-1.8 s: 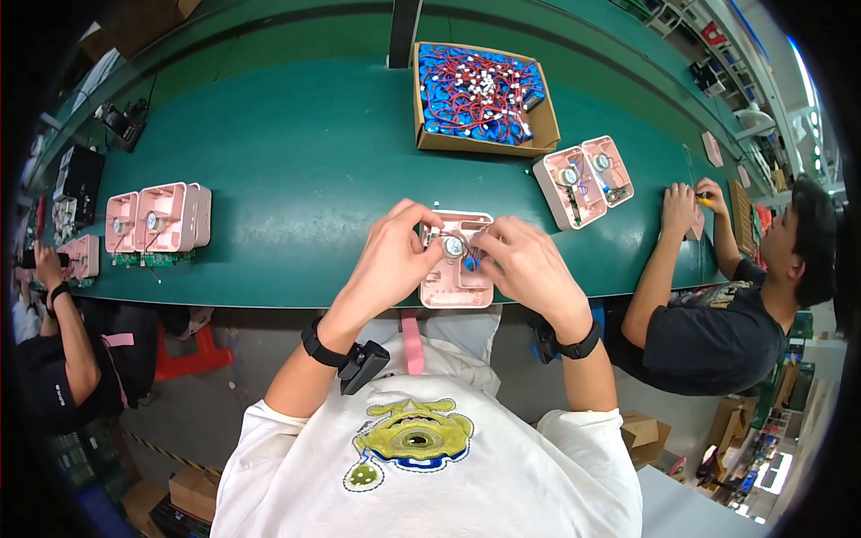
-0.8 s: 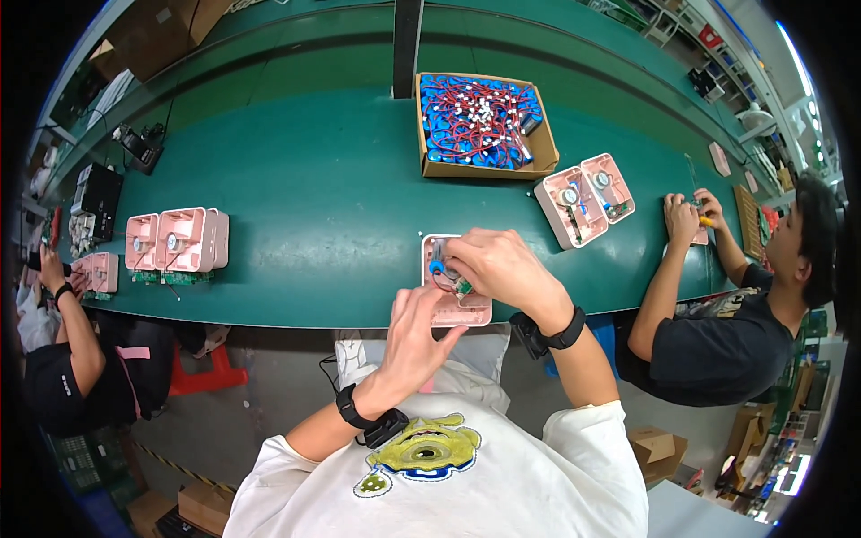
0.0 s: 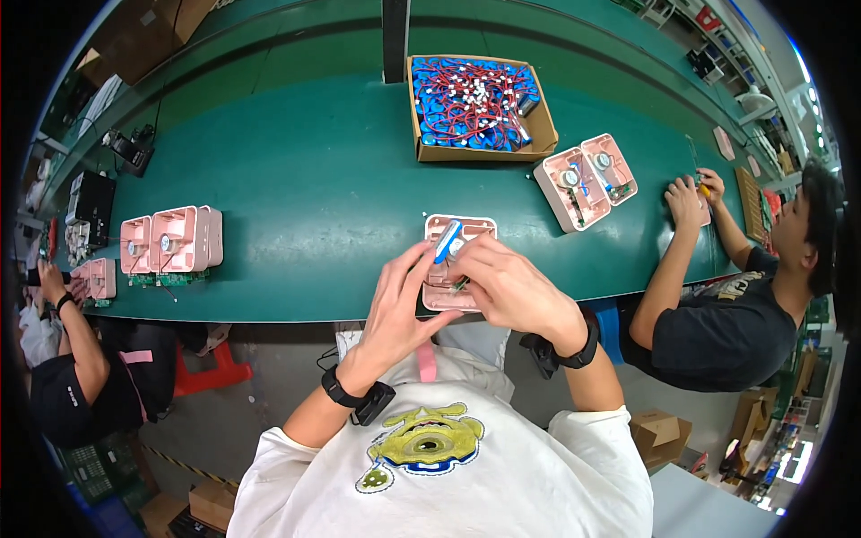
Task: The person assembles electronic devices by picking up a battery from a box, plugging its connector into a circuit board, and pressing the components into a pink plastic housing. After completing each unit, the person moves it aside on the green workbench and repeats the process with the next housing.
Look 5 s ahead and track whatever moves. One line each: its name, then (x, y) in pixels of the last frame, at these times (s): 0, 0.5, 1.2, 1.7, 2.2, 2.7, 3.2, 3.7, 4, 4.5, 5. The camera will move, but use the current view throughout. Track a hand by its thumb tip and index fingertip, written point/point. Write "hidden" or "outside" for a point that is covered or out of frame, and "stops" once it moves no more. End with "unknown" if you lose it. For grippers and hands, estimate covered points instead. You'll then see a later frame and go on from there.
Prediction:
pink plastic housing with speaker: (459, 264) (459, 261) (506, 221) (562, 188) (585, 181) stops
pink plastic housing with speaker: (175, 239) (175, 239) (175, 239) (175, 239) (175, 239) (313, 226) (427, 209) (451, 207) stops
stack of pink plastic housings: (136, 246) (136, 246) (136, 246) (136, 246) (149, 244) (235, 219) (338, 172) (367, 160) stops
blue battery with wire lead: (447, 242) (444, 239) (490, 220) (553, 188) (559, 181) (567, 173) stops
green circuit board: (460, 282) (464, 281) hidden hidden (598, 192) stops
left hand: (452, 309)/(434, 255) (451, 311)/(444, 267) (437, 296)/(443, 249) (124, 255)/(113, 254) (144, 238)/(150, 235) (229, 223)/(225, 209) (329, 180)/(320, 155) (314, 159)/(287, 132) (387, 252)/(380, 240) (416, 238)/(403, 228) (406, 225)/(396, 218)
right hand: (474, 293)/(454, 275) (476, 295)/(474, 268) (498, 260)/(519, 219) (557, 209)/(572, 194) (497, 212)/(521, 156) (348, 269)/(332, 214) (437, 254)/(451, 203) (449, 253)/(470, 190) (431, 233)/(419, 205) (456, 186)/(446, 182) (466, 170)/(456, 167)

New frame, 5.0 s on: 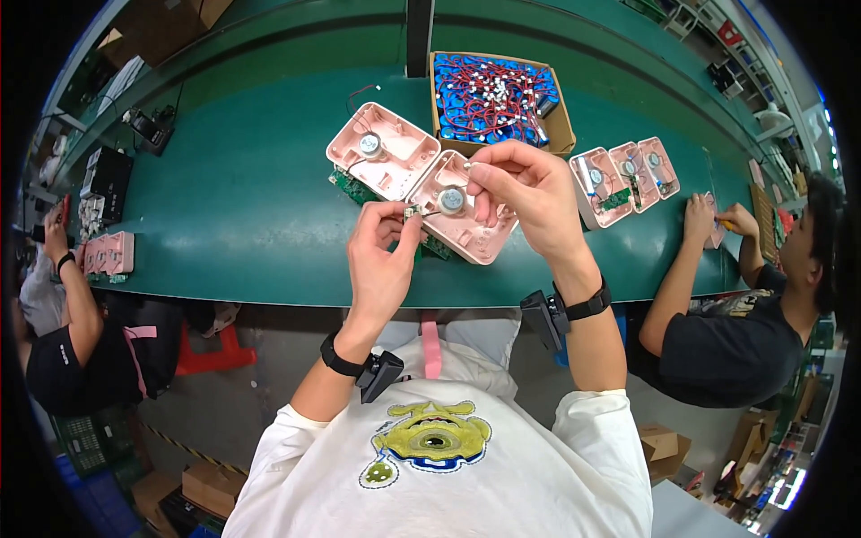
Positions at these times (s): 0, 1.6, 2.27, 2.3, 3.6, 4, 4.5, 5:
blue battery with wire lead: hidden hidden hidden hidden (511, 146) (509, 183) (492, 190) (486, 190)
right hand: (478, 166)/(469, 163) (438, 221)/(442, 216) (538, 125)/(538, 118) (532, 124)/(533, 118) (549, 92)/(537, 80) (518, 135)/(517, 126) (493, 156)/(492, 148) (438, 220)/(436, 211)

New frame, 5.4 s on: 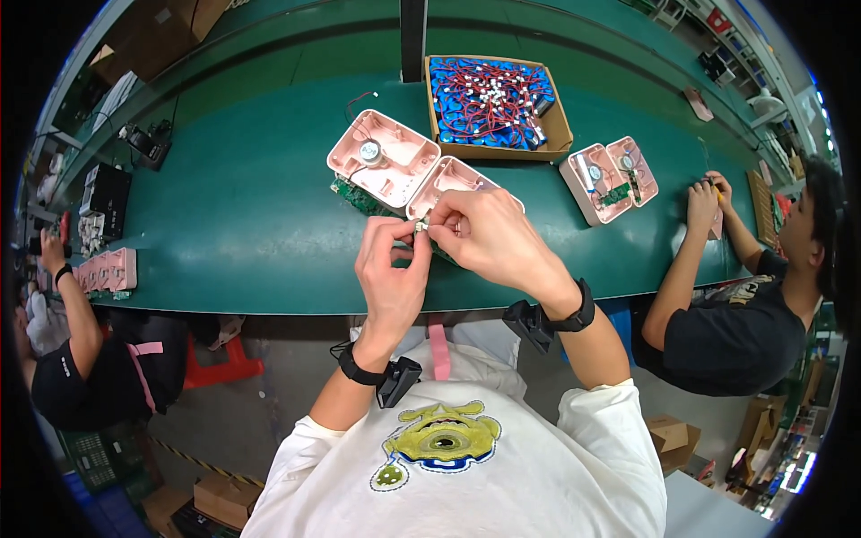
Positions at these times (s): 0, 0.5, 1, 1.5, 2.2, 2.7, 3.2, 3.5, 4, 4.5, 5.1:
pink plastic housing with speaker: (461, 199) (461, 199) (461, 199) (468, 206) (565, 200) (597, 181) (607, 183) stops
pink plastic housing with speaker: hidden hidden hidden hidden (463, 214) (463, 214) (464, 216) (499, 228) (511, 247) stops
blue battery with wire lead: (486, 193) (481, 192) (477, 203) (529, 204) (579, 208) (612, 189) stops
left hand: (424, 234)/(416, 227) (425, 235)/(419, 229) (416, 229)/(408, 218) (458, 254)/(452, 221) (431, 254)/(432, 215) (429, 250)/(407, 199) (428, 241)/(404, 193) (427, 242)/(402, 194) (463, 261)/(442, 221) (464, 256)/(454, 246) (455, 247)/(449, 240)
right hand: (440, 229)/(441, 224) (443, 231)/(443, 229) (474, 250)/(476, 190) (471, 257)/(494, 178) (556, 233)/(592, 191) (586, 209)/(619, 180) (475, 220)/(476, 193) (509, 235)/(516, 215) (505, 220)/(518, 193) (487, 191)/(484, 188) (491, 220)/(493, 217)

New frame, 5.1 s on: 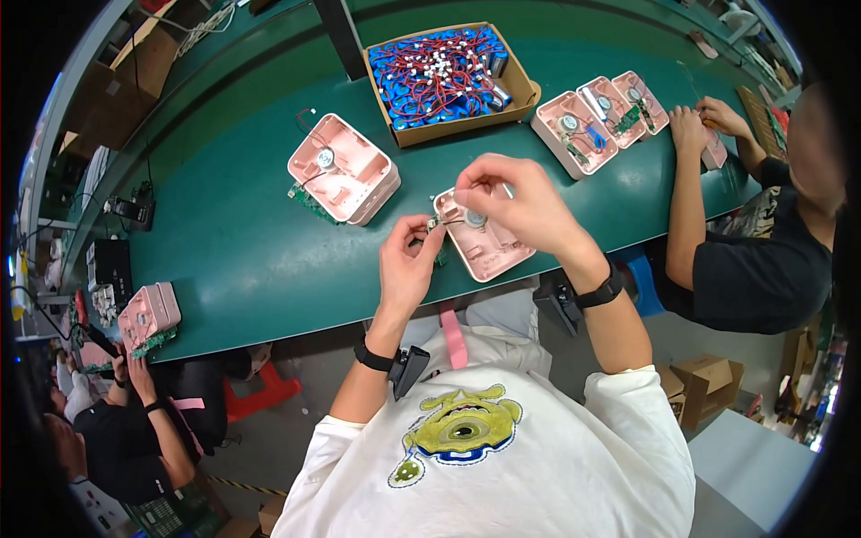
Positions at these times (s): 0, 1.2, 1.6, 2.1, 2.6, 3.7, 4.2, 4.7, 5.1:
blue battery with wire lead: hidden hidden hidden hidden (484, 96) (505, 197) (473, 198) (484, 193) (492, 190)
right hand: (465, 198)/(467, 194) (462, 217)/(461, 212) (485, 115)/(490, 114) (438, 86)/(447, 93) (448, 28)/(438, 26) (516, 157)/(499, 151) (481, 160)/(473, 157) (468, 217)/(468, 209) (462, 222)/(464, 219)

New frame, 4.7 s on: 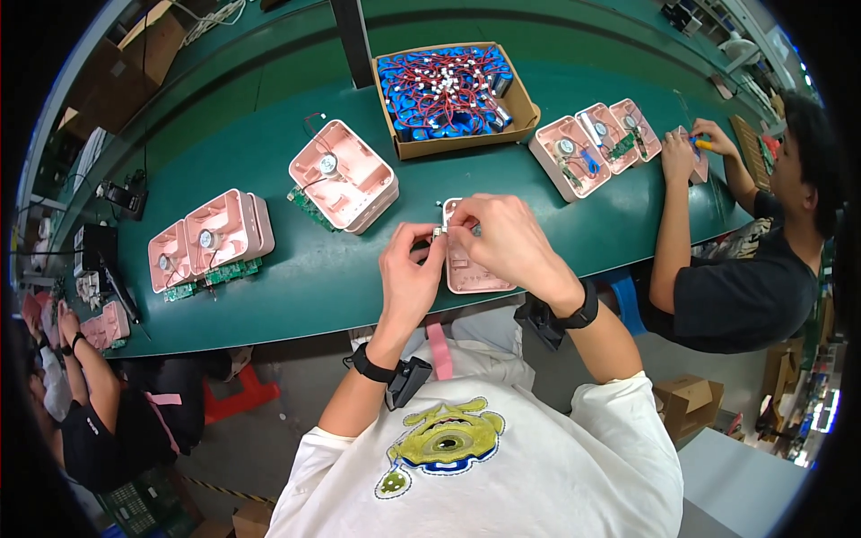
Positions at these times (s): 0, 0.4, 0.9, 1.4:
right hand: (464, 231)/(464, 224) (457, 236)/(458, 232) (454, 235)/(457, 233) (463, 294)/(503, 223)

